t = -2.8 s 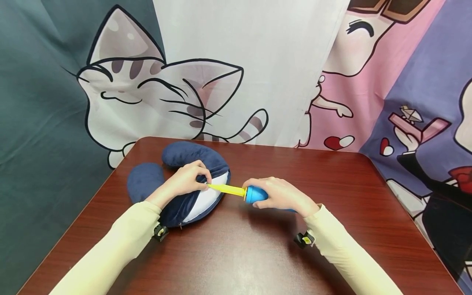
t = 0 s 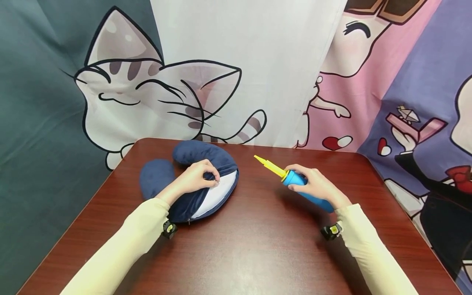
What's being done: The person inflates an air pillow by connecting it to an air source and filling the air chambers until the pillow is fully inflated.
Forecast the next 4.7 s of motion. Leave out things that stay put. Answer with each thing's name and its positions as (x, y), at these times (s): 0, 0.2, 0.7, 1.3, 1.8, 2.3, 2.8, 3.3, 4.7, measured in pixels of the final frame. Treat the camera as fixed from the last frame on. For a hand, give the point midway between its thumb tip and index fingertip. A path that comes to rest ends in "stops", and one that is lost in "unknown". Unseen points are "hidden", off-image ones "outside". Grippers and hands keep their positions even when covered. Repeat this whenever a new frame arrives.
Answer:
blue and yellow hand pump: (299, 184) (302, 183) (306, 189) (310, 195) stops
right hand: (287, 180) (290, 178) (296, 177) (300, 182) (299, 184) (302, 184) (302, 181) (297, 174) (253, 173)

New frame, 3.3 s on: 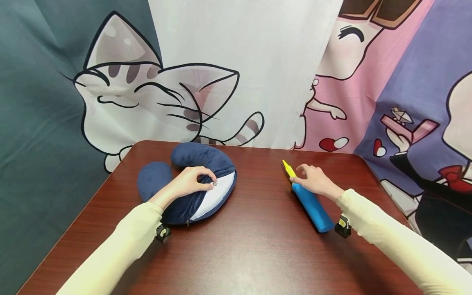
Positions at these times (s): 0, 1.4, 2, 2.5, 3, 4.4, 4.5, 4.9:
right hand: (294, 175) (251, 174) (232, 182) (227, 185) (225, 187) (223, 192) stops

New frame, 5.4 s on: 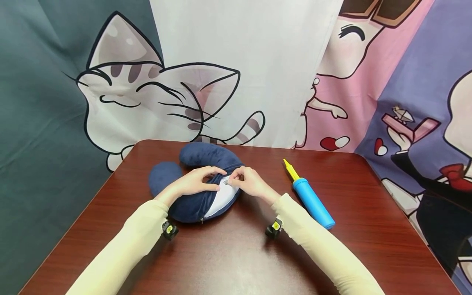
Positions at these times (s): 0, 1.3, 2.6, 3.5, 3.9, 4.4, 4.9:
left hand: (222, 182) (207, 189) (207, 191) (211, 191) (215, 193) (221, 197) (220, 198)
right hand: (228, 183) (238, 176) (242, 175) (246, 186) (247, 181) (249, 177) (244, 188)

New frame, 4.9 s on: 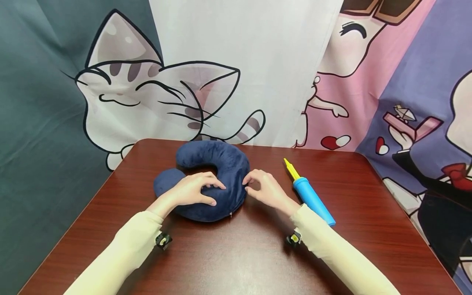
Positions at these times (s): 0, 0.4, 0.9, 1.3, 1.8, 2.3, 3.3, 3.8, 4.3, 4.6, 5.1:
right hand: (244, 188) (240, 198) (237, 210) (232, 216) (232, 216) (235, 216) (246, 201) (248, 197) (251, 189) (253, 182) (251, 182)

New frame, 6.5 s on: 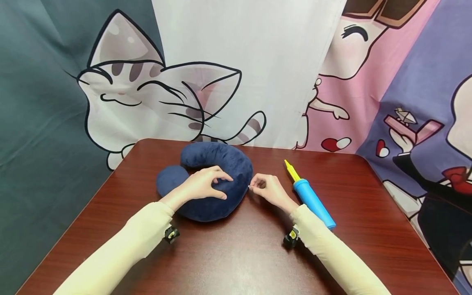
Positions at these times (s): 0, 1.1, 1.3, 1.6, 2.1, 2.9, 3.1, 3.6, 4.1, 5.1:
left hand: (229, 190) (229, 194) (228, 195) (226, 198) (225, 199) (225, 198) (226, 199) (226, 199) (226, 200) (235, 191)
right hand: (250, 188) (256, 182) (257, 186) (258, 190) (261, 183) (261, 173) (261, 170) (259, 167) stops

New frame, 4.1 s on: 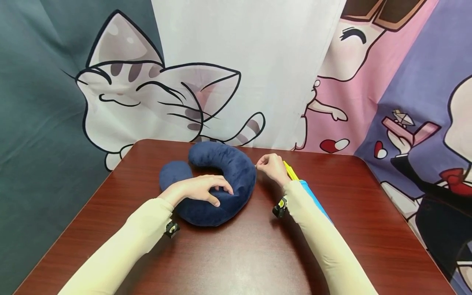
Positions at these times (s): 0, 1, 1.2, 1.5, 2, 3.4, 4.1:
navy U-shaped neck pillow: (212, 184) (214, 182) (214, 182) (213, 180) (213, 179) (215, 181) (221, 180)
left hand: (225, 201) (234, 192) (235, 190) (238, 187) (243, 181) (195, 188) (208, 191)
right hand: (257, 167) (259, 167) (259, 166) (260, 169) (266, 171) (265, 182) (265, 183)

